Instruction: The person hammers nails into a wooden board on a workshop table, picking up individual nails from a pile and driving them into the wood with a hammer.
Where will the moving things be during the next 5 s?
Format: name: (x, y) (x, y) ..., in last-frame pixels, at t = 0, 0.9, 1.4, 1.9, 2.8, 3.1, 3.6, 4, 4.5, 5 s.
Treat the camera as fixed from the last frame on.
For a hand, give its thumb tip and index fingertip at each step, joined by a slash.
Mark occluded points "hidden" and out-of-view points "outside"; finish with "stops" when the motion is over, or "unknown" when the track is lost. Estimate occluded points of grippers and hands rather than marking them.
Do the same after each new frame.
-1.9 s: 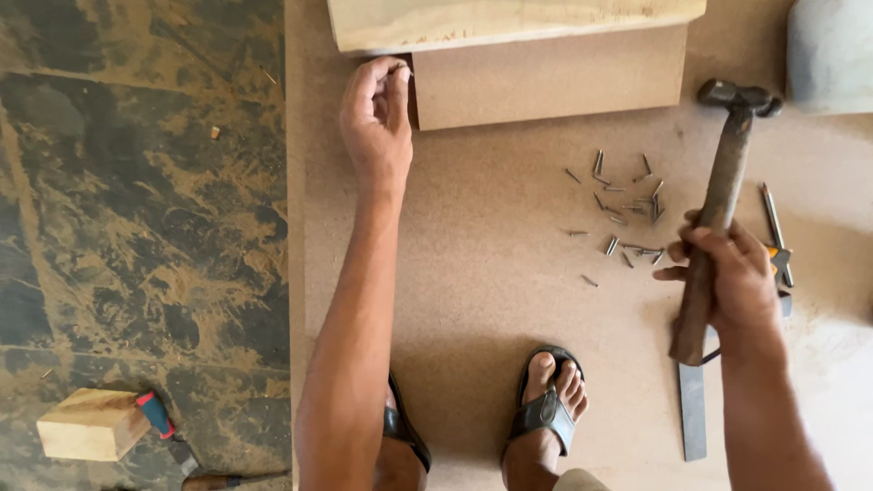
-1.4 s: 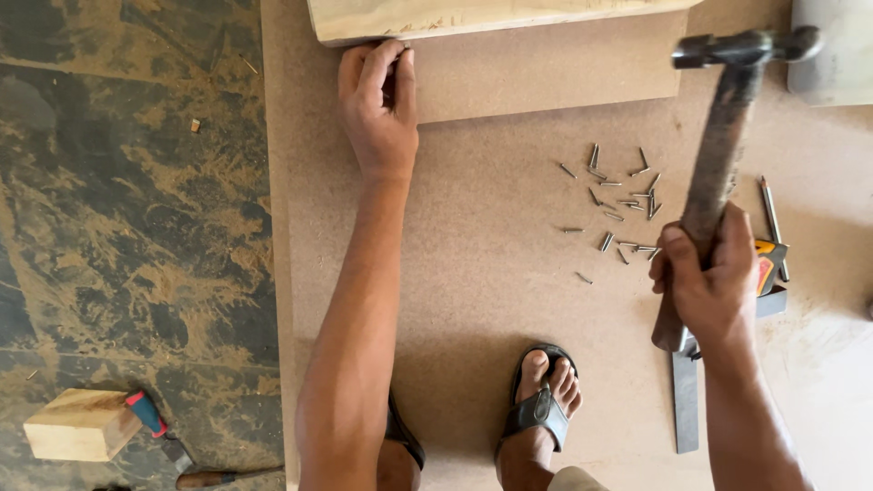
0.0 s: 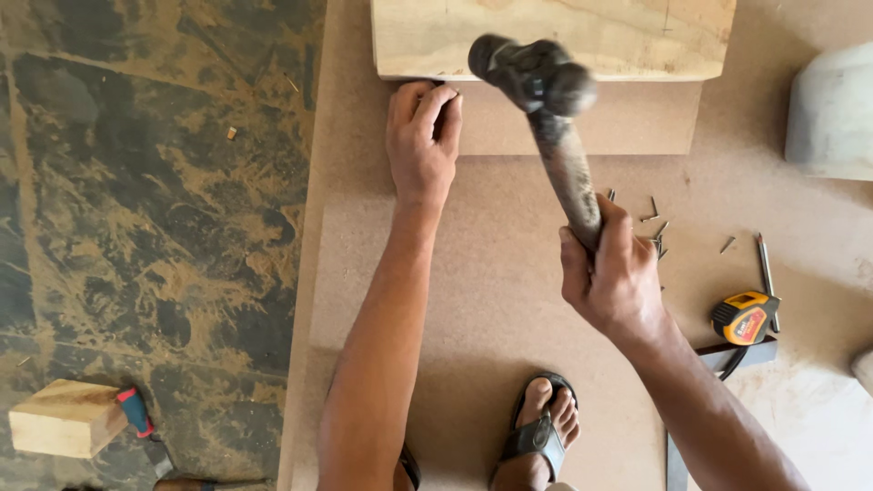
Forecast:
ball-peen hammer: (570, 177) (544, 151) (534, 163) (527, 165) (717, 223) (738, 246) (740, 242) (742, 235) (735, 231) (732, 226)
small steel nail: (457, 94) (466, 77) stops
small steel nail: hidden hidden hidden hidden hidden hidden hidden (654, 226) (688, 115) (709, 99)
left hand: (456, 96)/(451, 90) (476, 178)/(469, 129) (469, 181)/(466, 132) (469, 181)/(467, 133) (475, 182)/(469, 130) (479, 186)/(474, 134) (644, 236)/(668, 235) (656, 226)/(657, 219) (687, 119)/(681, 114) (704, 104)/(703, 94)
right hand: (566, 229)/(590, 199) (554, 206)/(578, 184) (550, 201)/(572, 184) (535, 208)/(553, 202) (686, 263)/(694, 268) (716, 260)/(710, 269) (726, 244)/(711, 261) (724, 244)/(712, 265) (718, 245)/(706, 263) (731, 239)/(701, 254)

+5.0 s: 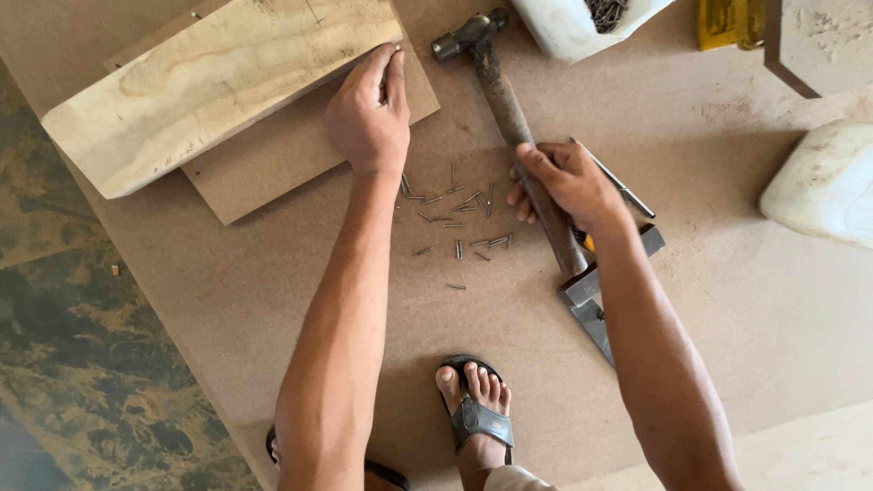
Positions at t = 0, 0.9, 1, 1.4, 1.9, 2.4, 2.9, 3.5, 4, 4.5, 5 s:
ball-peen hammer: (518, 136) (491, 121) (500, 119) (490, 121) (478, 108) (484, 117) (496, 114) (512, 106) (530, 117) (522, 112) (524, 119)
small steel nail: hidden hidden hidden hidden hidden hidden hidden hidden hidden (349, 120) (306, 102)
left hand: (395, 54)/(390, 45) (397, 53)/(392, 50) (396, 52)/(391, 50) (393, 53)/(387, 45) (435, 147)/(409, 96) (429, 159)/(417, 112) (428, 166)/(417, 123) (419, 165)/(415, 118) (440, 165)/(464, 156) (353, 128)/(355, 119) (307, 111)/(307, 105)
right hand: (518, 152)/(516, 176) (500, 166)/(519, 158) (511, 168)/(530, 156) (495, 167)/(515, 157) (492, 160)/(517, 149) (494, 158)/(519, 147) (500, 166)/(523, 150) (502, 150)/(513, 158) (518, 129)/(523, 151) stops

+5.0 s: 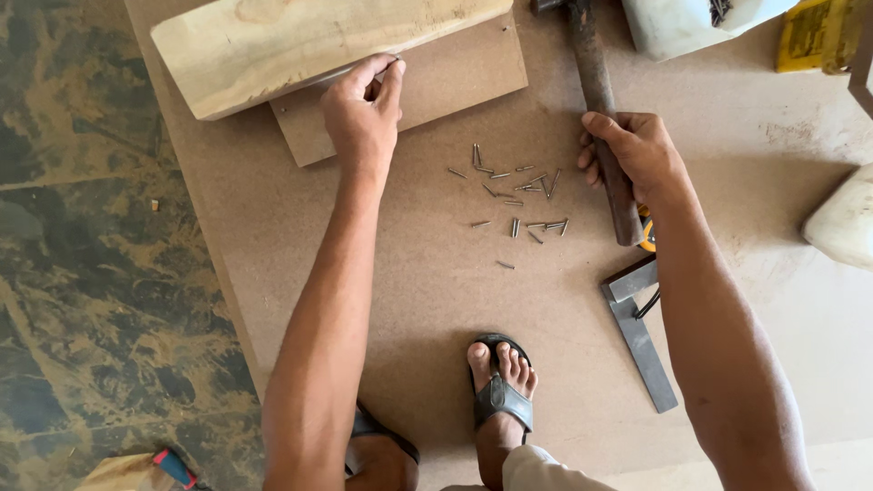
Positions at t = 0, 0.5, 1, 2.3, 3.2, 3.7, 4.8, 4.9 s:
ball-peen hammer: (600, 109) (602, 112) (593, 114) (506, 132) (643, 165) (614, 183) (583, 120) (590, 122)
left hand: (397, 66)/(397, 61) (405, 62)/(399, 53) (409, 62)/(403, 53) (410, 63)/(405, 57) (420, 124)/(412, 100) (426, 146)/(411, 99) (418, 147)/(405, 98) (415, 147)/(408, 101)
right hand: (588, 117)/(587, 140) (593, 121)/(589, 141) (584, 132)/(578, 137) (515, 184)/(534, 159) (554, 191)/(570, 184) (538, 189)/(551, 167) (563, 146)/(569, 150) (571, 143)/(574, 152)

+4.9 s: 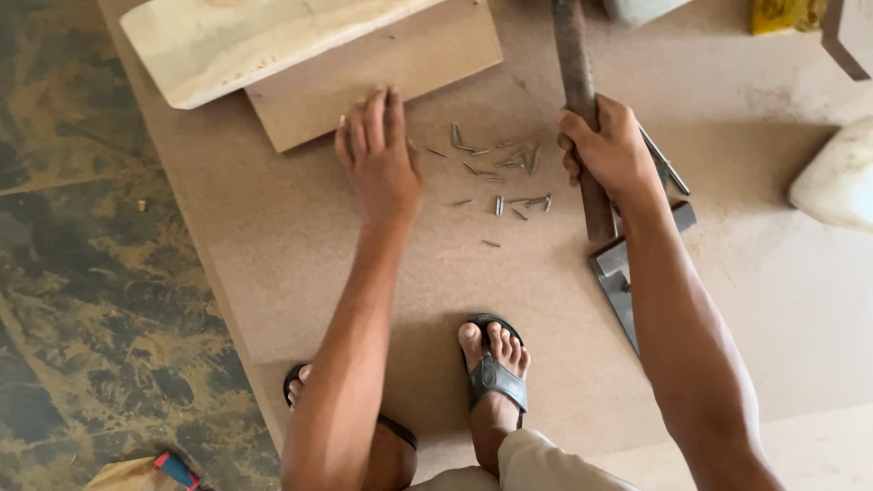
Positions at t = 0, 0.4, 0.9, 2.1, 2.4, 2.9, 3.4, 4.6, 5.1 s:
ball-peen hammer: (580, 98) (576, 108) (582, 117) (589, 129) (590, 131) stops
left hand: (407, 135)/(396, 89) (461, 162)/(468, 141) (476, 149)/(477, 141) (521, 204)/(515, 194) (549, 220)/(541, 199) (524, 218)/(508, 192) (458, 203)/(463, 193) (483, 196)/(471, 191) (480, 180)/(474, 172)

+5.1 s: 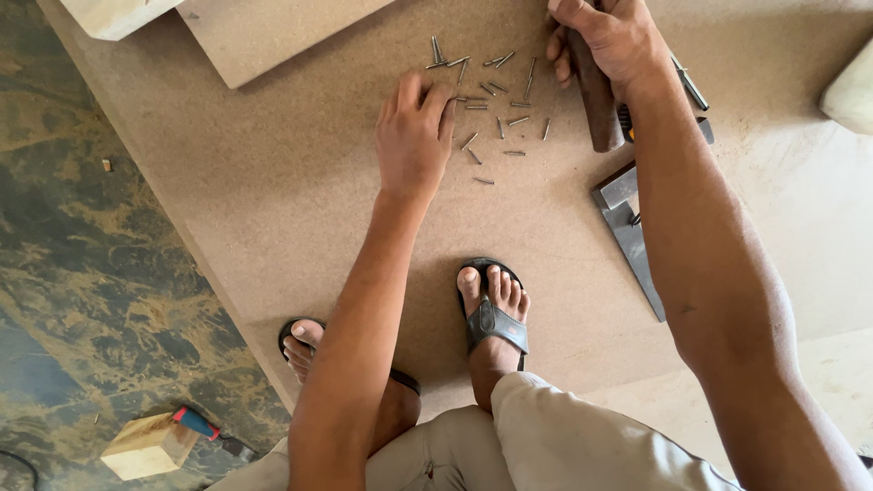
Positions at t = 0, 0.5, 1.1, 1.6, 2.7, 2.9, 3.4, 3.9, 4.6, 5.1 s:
ball-peen hammer: (581, 30) (581, 21) (576, 4) outside outside (481, 1) (360, 13) (371, 20) outside (360, 14)
small steel nail: (454, 98) (447, 45) (378, 73) (353, 54) outside outside outside stops
left hand: (455, 101)/(448, 92) (443, 44)/(436, 42) (377, 77)/(380, 67) (351, 49)/(351, 41) outside outside outside outside outside (332, 90)/(293, 40)
right hand: (552, 3)/(558, 17) (557, 3)/(559, 18) outside/(553, 6) outside/(549, 15) (516, 39)/(521, 48) (487, 74)/(501, 70) (399, 85)/(410, 40) (396, 86)/(411, 48) (404, 56)/(425, 26) (392, 80)/(407, 56)

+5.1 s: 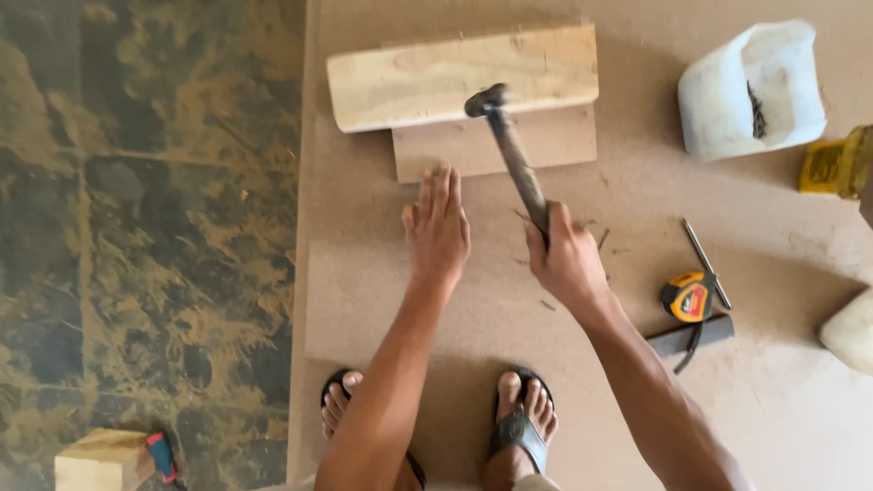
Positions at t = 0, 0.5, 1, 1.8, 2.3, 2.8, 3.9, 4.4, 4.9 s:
ball-peen hammer: (524, 180) (540, 183) (552, 189) (651, 199) (652, 203) (644, 201) (513, 213) (471, 218) (474, 212)
small steel nail: hidden hidden hidden (547, 205) (538, 209) (440, 190) (405, 167) stops
left hand: (461, 211)/(453, 172) (459, 214)/(452, 169) (454, 212)/(451, 165) (526, 222)/(540, 202) (523, 212)/(527, 206) (443, 196)/(440, 184) (407, 171)/(404, 167) stops
right hand: (529, 225)/(545, 214) (529, 237)/(549, 229) (554, 234)/(570, 220) (633, 207)/(633, 223) (633, 208)/(632, 224) (629, 203)/(630, 218) (516, 255)/(530, 245) (488, 250)/(500, 235) (490, 250)/(505, 238)

